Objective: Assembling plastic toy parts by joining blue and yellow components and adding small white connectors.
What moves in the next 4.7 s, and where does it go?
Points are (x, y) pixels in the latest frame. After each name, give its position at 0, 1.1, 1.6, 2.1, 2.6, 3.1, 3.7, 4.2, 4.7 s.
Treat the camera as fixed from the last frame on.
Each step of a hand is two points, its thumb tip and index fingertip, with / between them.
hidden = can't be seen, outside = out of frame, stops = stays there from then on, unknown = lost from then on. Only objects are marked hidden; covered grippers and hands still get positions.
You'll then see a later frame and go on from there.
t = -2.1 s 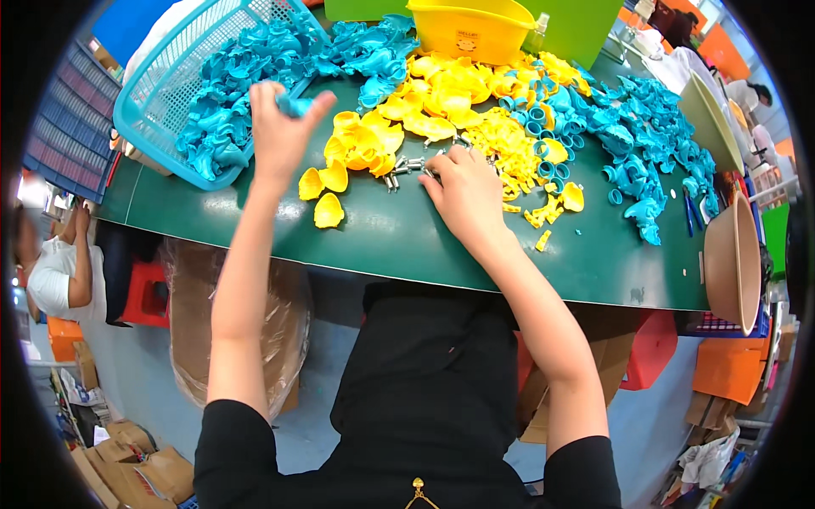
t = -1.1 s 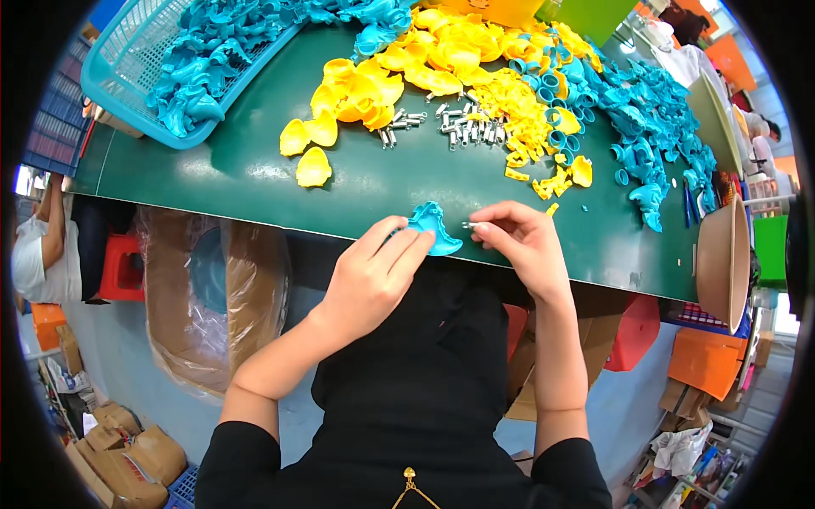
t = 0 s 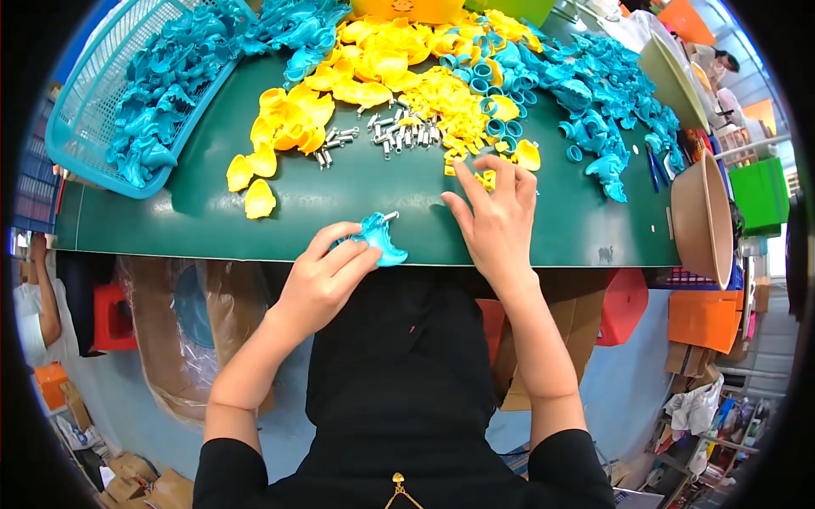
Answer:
blue toy body half: (378, 239) (375, 236) (378, 237) (374, 238) (369, 241) (371, 244) (457, 318) (449, 290) (445, 275)
small metal connector: (391, 216) (391, 212) (408, 228) hidden hidden hidden (448, 278) (414, 268) (433, 284)
small yellow spine strip: hidden (392, 236) (398, 249) (396, 260) (390, 263) (390, 258) (473, 299) (446, 264) (451, 266)
yellow belly shell: hidden hidden (382, 107) (378, 220) (374, 223) (374, 224) (431, 316) (432, 307) (455, 304)
blue toy body half: hidden hidden hidden hidden hidden hidden (596, 139) (550, 207) (475, 276)
left hand: (366, 268)/(377, 253) (372, 267)/(378, 256) (385, 263)/(382, 251) (373, 260)/(381, 252) (368, 261)/(377, 251) (380, 270)/(369, 250) (418, 291)/(454, 285) (413, 294)/(454, 247) (447, 308)/(444, 230)
right hand: (449, 204)/(453, 177) (408, 125)/(415, 121) (398, 101)/(394, 93) (392, 218)/(395, 211) (390, 225)/(395, 221) (401, 234)/(395, 218) (597, 145)/(606, 138) (560, 199)/(560, 179) (465, 301)/(476, 246)

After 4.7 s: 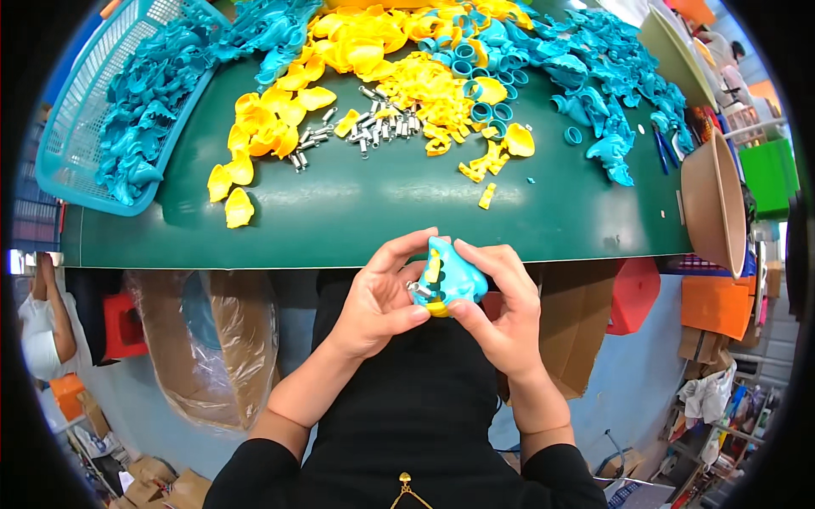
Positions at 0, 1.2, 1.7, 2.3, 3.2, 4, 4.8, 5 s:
blue toy body half: (427, 277) (426, 252) (449, 226) (592, 123) (590, 290) hidden hidden hidden
small metal connector: (414, 288) (425, 247) (478, 239) hidden hidden hidden hidden hidden
small yellow spine strip: (433, 267) (399, 249) (450, 239) (600, 118) (590, 289) hidden hidden hidden
yellow belly shell: (438, 308) (456, 264) hidden hidden hidden hidden hidden hidden
blue toy body half: (460, 277) (434, 272) (453, 247) (588, 130) (589, 296) hidden hidden hidden
blue toy body half: hidden hidden hidden hidden hidden (287, 51) (279, 55) (312, 62)
blue toy body half: hidden hidden hidden hidden hidden hidden (279, 54) (311, 62)
left hand: (429, 313)/(425, 227) (403, 266)/(415, 226) (444, 252)/(443, 226) (440, 241)/(448, 220) (338, 221)/(337, 198) (292, 74)/(279, 56) (296, 71)/(287, 39) (314, 84)/(312, 48)
right hand: (449, 305)/(460, 245) (446, 288)/(460, 243) (451, 251)/(452, 217) (585, 125)/(595, 111) (583, 299)/(589, 279) (327, 106)/(339, 92) (376, 143)/(383, 135) (374, 130)/(381, 120)

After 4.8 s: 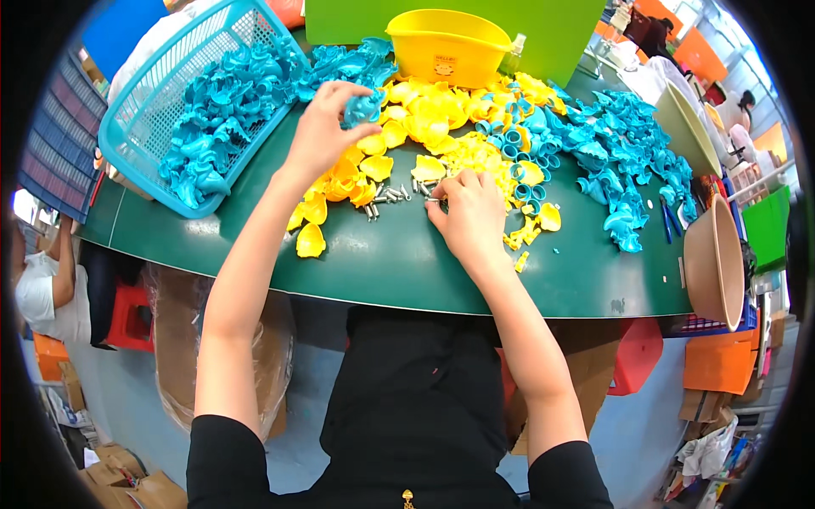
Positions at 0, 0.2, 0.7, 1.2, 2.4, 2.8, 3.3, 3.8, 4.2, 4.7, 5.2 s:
blue toy body half: (363, 109) (392, 124) (420, 179) (416, 174) (432, 196) (439, 204) (446, 249) (456, 256) (469, 257) (468, 301) (463, 300)
blue toy body half: (363, 109) (391, 124) (419, 175) (415, 170) (432, 193) (434, 194) (435, 217) (430, 210) stops
small metal connector: hidden hidden hidden hidden hidden hidden hidden hidden (510, 286) (485, 293) (482, 287)
left hand: (376, 128)/(371, 96) (390, 144)/(393, 111) (415, 203)/(427, 170) (410, 199)/(431, 174) (423, 208)/(413, 157) (422, 201)/(417, 191) (423, 206)/(413, 208) (432, 241)/(426, 223) (455, 292)/(462, 270) (448, 319)/(446, 316) (443, 315)/(446, 311)
right hand: (434, 205)/(441, 198) (435, 193)/(442, 186) (434, 179)/(436, 170) (435, 181)/(440, 179) (425, 184)/(432, 171) (437, 183)/(449, 190) (440, 210)/(460, 216) (451, 297)/(456, 284) (514, 286)/(510, 278) (489, 295)/(488, 288) (501, 287)/(505, 272)

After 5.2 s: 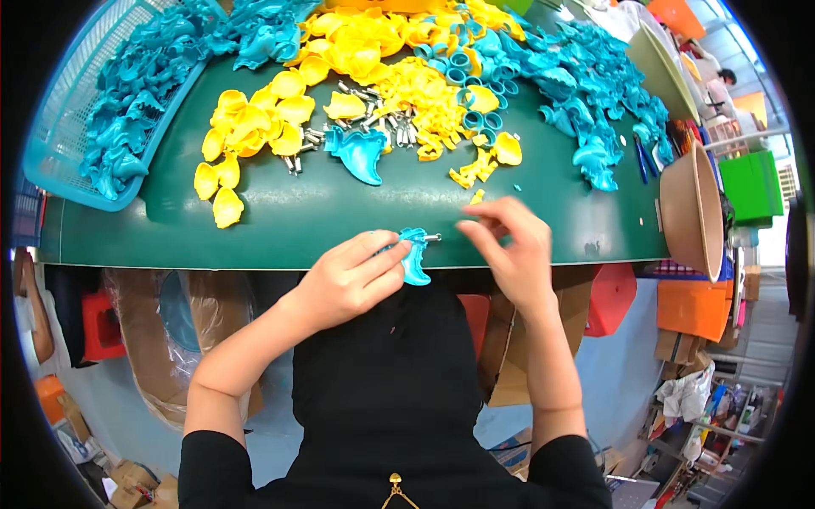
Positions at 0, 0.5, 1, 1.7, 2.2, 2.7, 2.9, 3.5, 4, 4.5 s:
blue toy body half: (411, 255) (421, 248) (418, 247) (390, 250) (366, 242) (363, 241) (362, 240) (361, 241) (361, 250) (414, 307)
small metal connector: (433, 237) (428, 221) (430, 222) (408, 231) (403, 247) hidden hidden hidden hidden (425, 266)
small yellow spine strip: (478, 197) (451, 253) (431, 243) (401, 257) (380, 265) (380, 267) (380, 268) (379, 268) (378, 265) (441, 294)
yellow belly shell: (345, 106) (345, 106) (345, 106) (345, 106) (348, 103) (370, 226) (372, 227) (370, 225) (367, 228) (391, 289)
left hand: (390, 274)/(391, 269) (401, 279)/(413, 260) (406, 278)/(416, 258) (384, 279)/(381, 269) (363, 268)/(370, 256) (369, 266)/(368, 261) (368, 265)/(367, 263) (368, 265)/(365, 266) (371, 270)/(360, 252) (379, 270)/(425, 270)
right hand: (456, 235)/(460, 217) (459, 263)/(461, 254) (437, 255)/(439, 244) (428, 135)/(428, 125) (368, 104)/(372, 97) (389, 225)/(391, 218) (390, 226)/(393, 223) (391, 227)/(392, 225) (390, 244)/(391, 222) (550, 114)/(557, 120)

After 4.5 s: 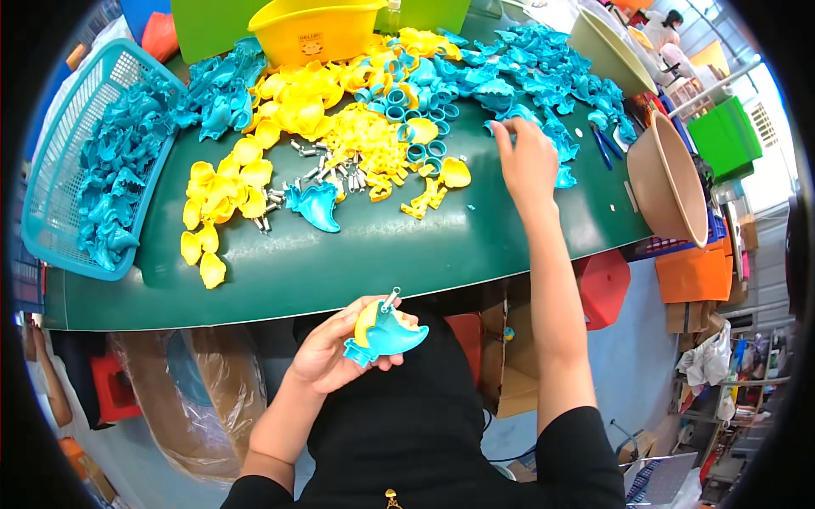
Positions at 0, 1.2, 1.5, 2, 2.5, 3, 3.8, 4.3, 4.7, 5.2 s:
blue toy body half: (388, 336) (372, 306) (369, 309) (368, 282) (372, 294) (363, 274) (460, 236) (437, 235) (389, 244) (552, 300)
small metal connector: (391, 298) (373, 321) (372, 324) (329, 286) (330, 303) (390, 273) (490, 239) (469, 228) (411, 242) hidden
small yellow spine strip: (407, 321) (378, 292) (376, 297) (372, 291) (367, 286) (362, 281) (467, 238) (453, 224) (383, 244) hidden
yellow belly shell: (365, 323) (386, 331) (378, 320) (365, 301) (370, 311) hidden hidden hidden hidden hidden
blue toy body half: (509, 125) (402, 302) (398, 305) (373, 319) (379, 328) (368, 289) (456, 247) (435, 247) (390, 256) (551, 307)
left hand: (350, 308)/(394, 301) (388, 341)/(370, 259) (385, 343)/(369, 262) (339, 312)/(345, 259) (342, 326)/(348, 278) (367, 299)/(356, 266) (408, 205)/(409, 193) (392, 276)/(393, 240) (368, 290)/(361, 233) (302, 244)/(308, 225)
right hand: (488, 130)/(498, 133) (391, 330)/(393, 273) (385, 334)/(390, 276) (367, 345)/(376, 272) (380, 334)/(392, 293) (379, 299)/(375, 254) (457, 257)/(466, 223) (443, 253)/(447, 212) (390, 273)/(395, 233) (550, 311)/(557, 288)

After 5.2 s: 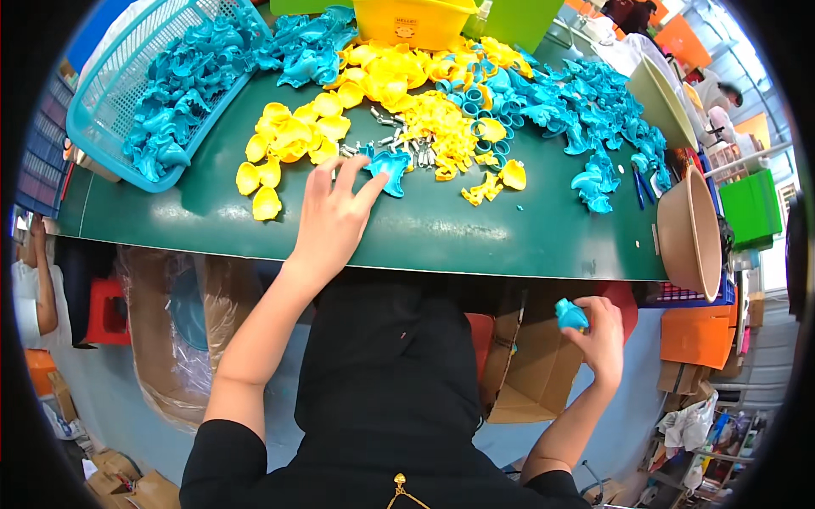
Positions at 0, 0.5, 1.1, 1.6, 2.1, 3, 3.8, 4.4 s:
blue toy body half: (387, 168) (408, 199) (399, 223) (389, 244) (384, 246) (383, 248) (381, 235) (374, 235)
small yellow spine strip: hidden hidden (417, 224) (407, 247) (402, 256) (402, 258) (399, 257) (397, 263)
yellow belly shell: hidden hidden hidden hidden hidden hidden (411, 150) (381, 224)
left hand: (363, 201)/(375, 184) (396, 232)/(405, 216) (399, 257)/(406, 241) (386, 276)/(390, 260) (395, 277)/(386, 254) (394, 276)/(386, 252) (381, 262)/(384, 251) (382, 265)/(386, 255)
right hand: (567, 322)/(578, 302) (460, 184)/(461, 177) (422, 235)/(427, 229) (430, 164)/(433, 156) (432, 156)/(437, 151) (407, 236)/(416, 241) (428, 142)/(423, 129) (401, 228)/(394, 218)

